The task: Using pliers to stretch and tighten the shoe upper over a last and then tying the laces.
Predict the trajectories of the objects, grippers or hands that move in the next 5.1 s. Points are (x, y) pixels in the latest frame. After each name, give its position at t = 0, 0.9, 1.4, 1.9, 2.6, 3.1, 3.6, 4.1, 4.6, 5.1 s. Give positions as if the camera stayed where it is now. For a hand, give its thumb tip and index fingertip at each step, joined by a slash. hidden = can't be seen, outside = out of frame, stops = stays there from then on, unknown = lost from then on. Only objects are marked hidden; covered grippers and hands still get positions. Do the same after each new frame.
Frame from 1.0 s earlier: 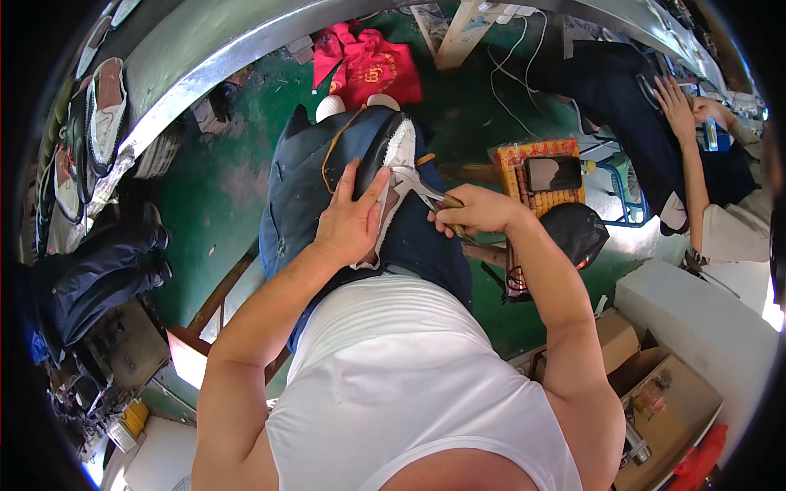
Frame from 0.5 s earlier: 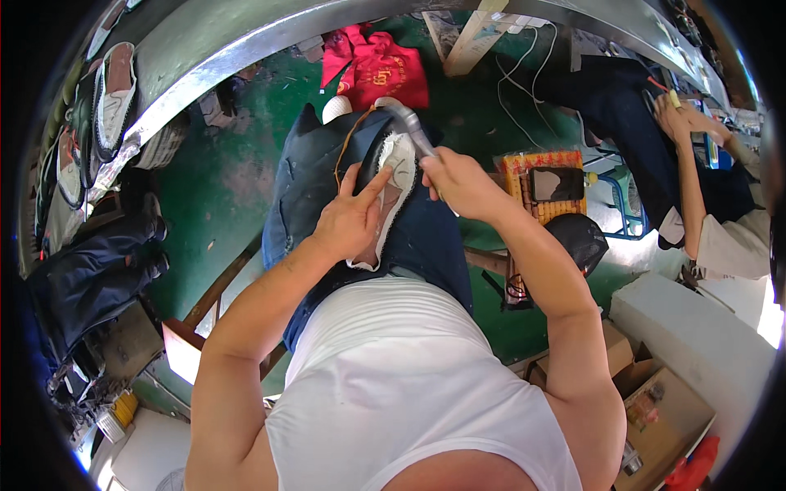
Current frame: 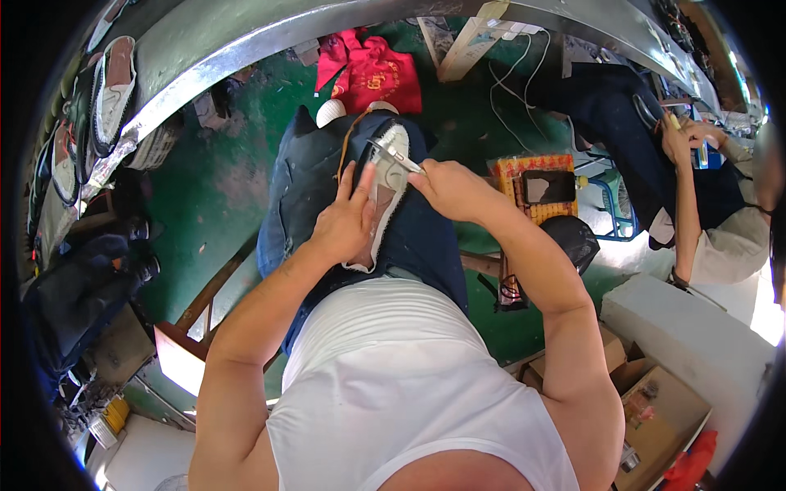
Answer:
black leather shoe with orange laces on a last: (381, 191) (380, 191) (345, 186) (312, 152) (360, 196) (354, 198) (376, 189) (369, 182) (357, 180) (352, 163)
metal lasting pliers with yellow handles: (410, 164) (402, 218) outside outside stops
left hand: (370, 206)/(366, 164) (362, 235)/(340, 182) (320, 175)/(357, 157) (261, 148)/(334, 134) (333, 187)/(338, 186) (363, 185)/(362, 180) (354, 175)/(348, 176) (311, 169)/(333, 186) (301, 159)/(316, 173) (357, 176)/(361, 187)
right hand: (411, 177)/(428, 183) (409, 230)/(426, 224) outside (370, 252)/(376, 182) (365, 271)/(394, 246) (383, 211)/(392, 179) (394, 232)/(406, 238) (383, 235)/(393, 231) (385, 185)/(404, 182) (346, 67)/(340, 57)

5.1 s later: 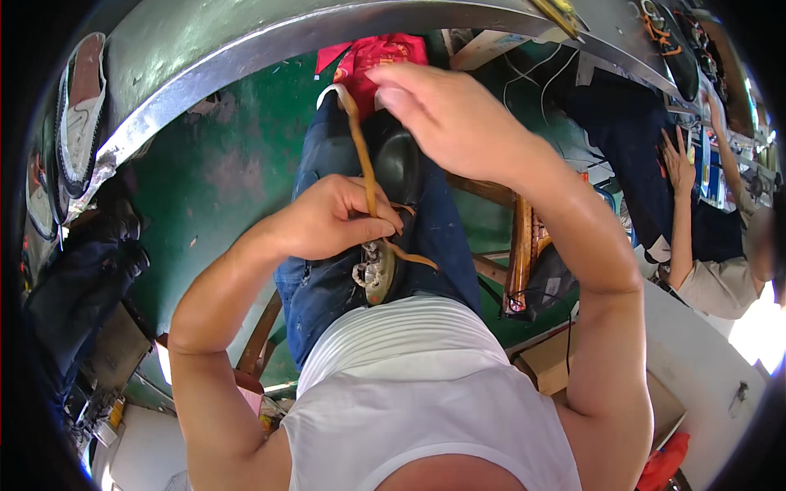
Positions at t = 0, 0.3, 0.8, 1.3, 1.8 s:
left hand: (392, 220)/(395, 228) (381, 201)/(388, 192) (307, 208)/(285, 173) (320, 249)/(313, 258) (390, 230)/(401, 217)
right hand: (389, 92)/(377, 71) (398, 197)/(384, 200) (438, 197)/(423, 197) (441, 189)/(440, 192) (391, 232)/(399, 242)

